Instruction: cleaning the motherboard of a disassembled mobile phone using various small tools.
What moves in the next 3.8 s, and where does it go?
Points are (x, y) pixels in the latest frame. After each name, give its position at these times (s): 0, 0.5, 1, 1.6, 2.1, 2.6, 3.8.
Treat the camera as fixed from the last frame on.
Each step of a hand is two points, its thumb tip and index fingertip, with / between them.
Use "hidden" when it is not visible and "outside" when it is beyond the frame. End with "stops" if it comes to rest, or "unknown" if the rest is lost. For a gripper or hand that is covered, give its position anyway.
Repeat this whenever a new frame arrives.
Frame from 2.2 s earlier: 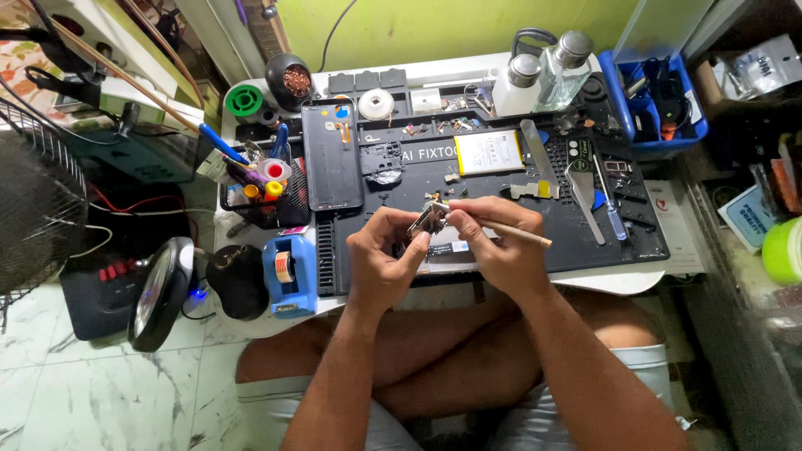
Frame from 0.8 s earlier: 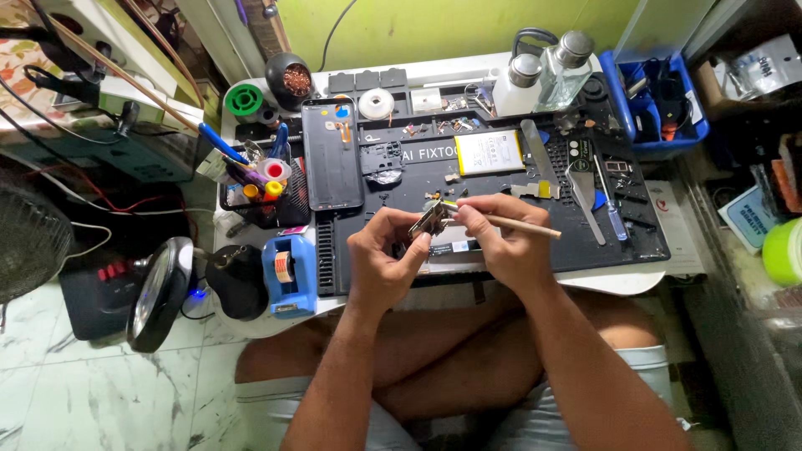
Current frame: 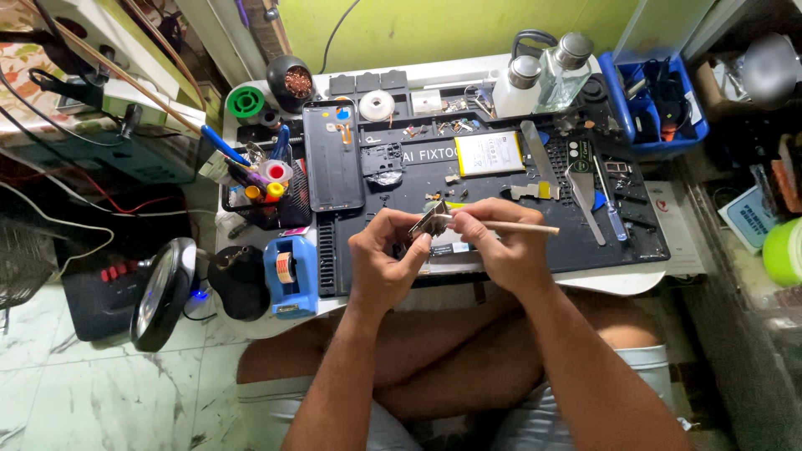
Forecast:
left hand: (427, 235)/(423, 222) (427, 236)/(423, 222) (427, 235)/(421, 221) (430, 234)/(422, 219) (432, 231)/(423, 215) (436, 233)/(425, 213) (432, 229)/(421, 202)
right hand: (457, 213)/(452, 214) (465, 205)/(458, 203) (462, 209)/(453, 208) (449, 225)/(447, 231) (452, 217)/(450, 219) (453, 221)/(450, 230) (455, 210)/(448, 211)

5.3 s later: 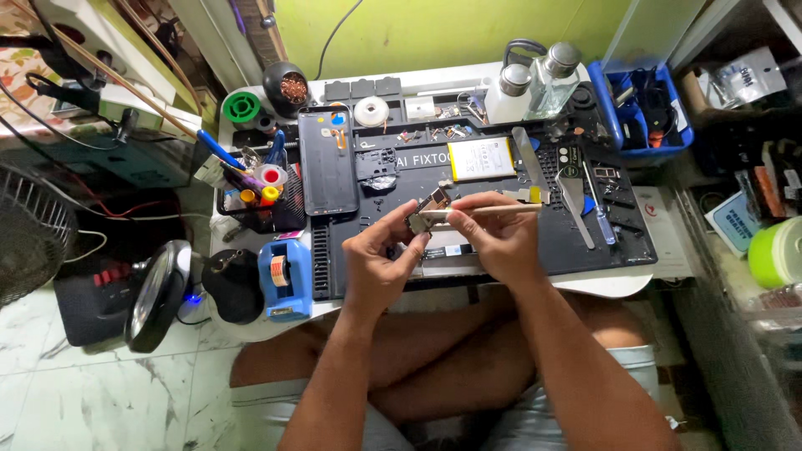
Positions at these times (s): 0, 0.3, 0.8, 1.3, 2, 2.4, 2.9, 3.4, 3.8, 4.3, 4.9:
right hand: (448, 210)/(450, 204) (454, 205)/(454, 200) (441, 223)/(444, 216) (458, 209)/(458, 200) (447, 219)/(450, 210) (445, 216)/(448, 210) (450, 211)/(452, 209) (453, 210)/(455, 210) (462, 199)/(462, 198) (451, 210)/(453, 211) (446, 214)/(450, 213)

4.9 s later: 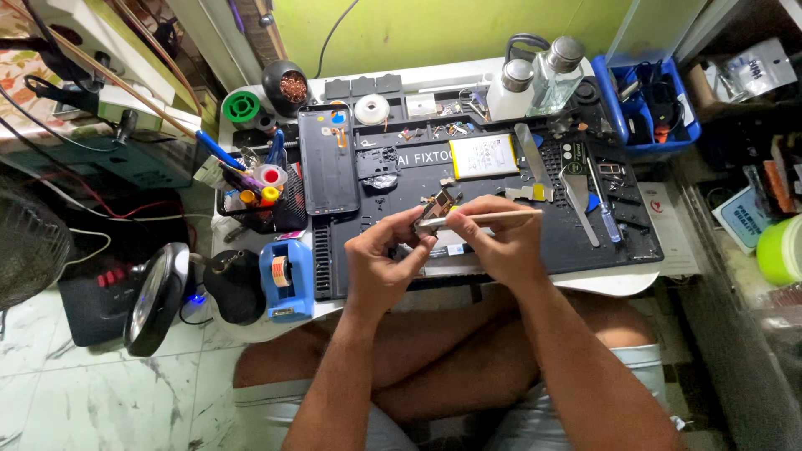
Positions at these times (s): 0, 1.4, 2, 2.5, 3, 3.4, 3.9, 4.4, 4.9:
thin wooden-handled brush: (480, 218) (491, 205) (475, 224) (493, 208) (477, 223) (475, 224) (478, 224) (475, 223) (482, 220)
right hand: (447, 213)/(452, 212) (466, 199)/(465, 202) (441, 221)/(443, 220) (466, 200)/(464, 202) (444, 220)/(448, 221) (443, 222)/(447, 223) (447, 221)/(447, 224) (444, 221)/(446, 224) (452, 213)/(452, 211)

